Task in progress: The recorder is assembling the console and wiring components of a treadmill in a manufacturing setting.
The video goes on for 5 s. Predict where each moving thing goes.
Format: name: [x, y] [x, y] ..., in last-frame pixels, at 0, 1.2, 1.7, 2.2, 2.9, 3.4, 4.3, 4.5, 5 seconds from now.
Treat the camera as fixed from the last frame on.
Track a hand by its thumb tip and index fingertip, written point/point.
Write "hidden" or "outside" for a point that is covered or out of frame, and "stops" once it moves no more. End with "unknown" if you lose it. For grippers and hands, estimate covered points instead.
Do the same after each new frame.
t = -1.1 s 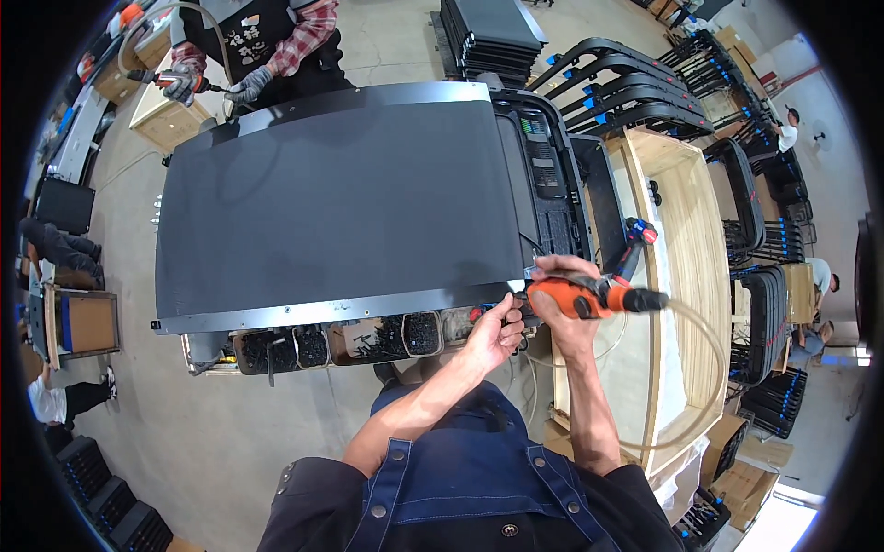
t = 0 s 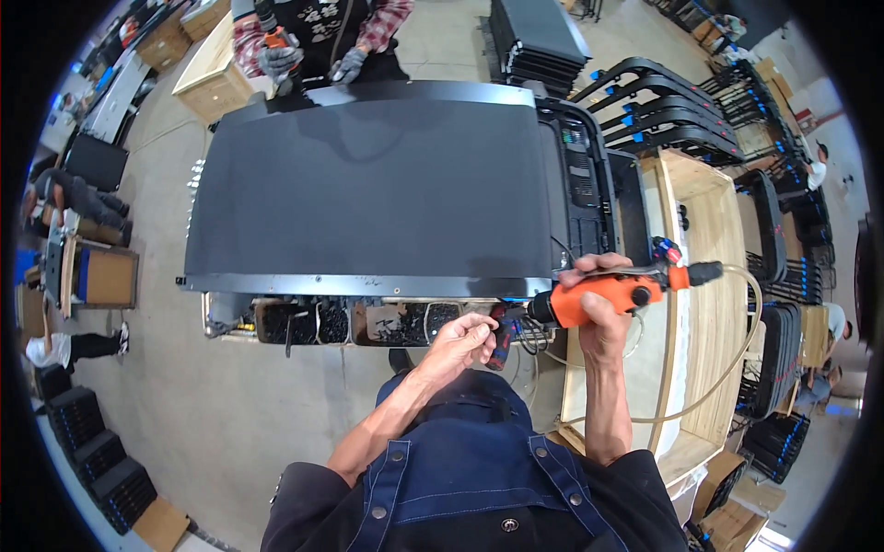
orange pneumatic screwdriver with air hose: [610, 295] [439, 291] [408, 275] [395, 263] [374, 293] [262, 285] [232, 261] [214, 265] [207, 280]
small screw: hidden hidden hidden hidden [331, 316] [301, 289] hidden hidden hidden
left hand: [484, 328]/[492, 326] [406, 287]/[418, 298] [395, 333]/[412, 326] [375, 331]/[388, 331] [317, 314]/[330, 310] [292, 287]/[304, 286] [261, 326]/[279, 329] [245, 324]/[263, 323] [228, 322]/[235, 314]
right hand: [583, 298]/[599, 257] [396, 288]/[416, 256] [374, 290]/[371, 263] [363, 286]/[361, 254] [355, 295]/[373, 252] [246, 293]/[256, 257] [230, 287]/[221, 260] [209, 285]/[209, 245] [200, 288]/[206, 245]

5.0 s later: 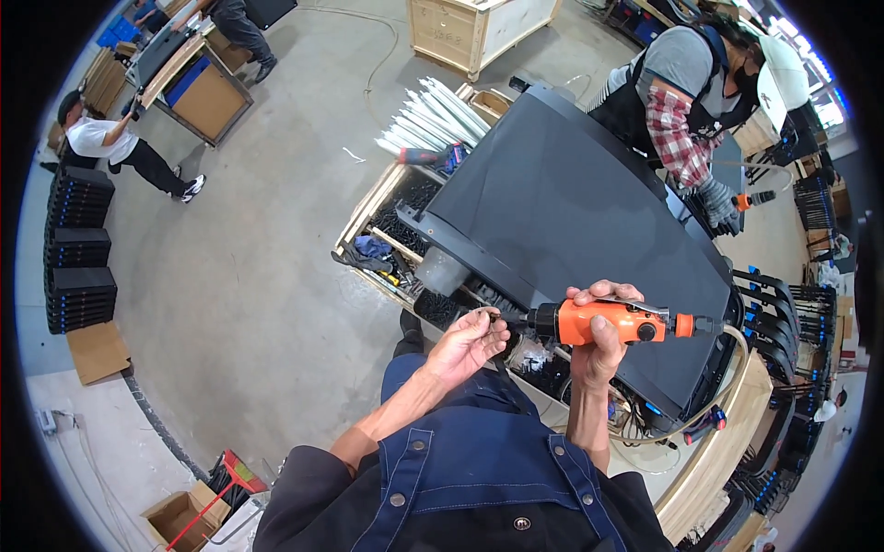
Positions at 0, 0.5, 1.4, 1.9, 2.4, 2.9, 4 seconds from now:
orange pneumatic screwdriver with air hose: [612, 323] [499, 229] [426, 137] [471, 183] [606, 440] [638, 450] hidden
small screw: [492, 316] [447, 242] hidden hidden hidden hidden hidden
left hand: [481, 313]/[494, 310] [442, 242]/[455, 243] [392, 76]/[410, 106] [372, 93]/[398, 107] [476, 347]/[469, 354] [499, 351]/[489, 353] [729, 431]/[728, 429]
right hand: [595, 321]/[619, 286] [469, 224]/[500, 195] [402, 185]/[422, 149] [428, 190]/[447, 150] [593, 425]/[607, 429] [633, 440]/[639, 442] [721, 450]/[717, 444]

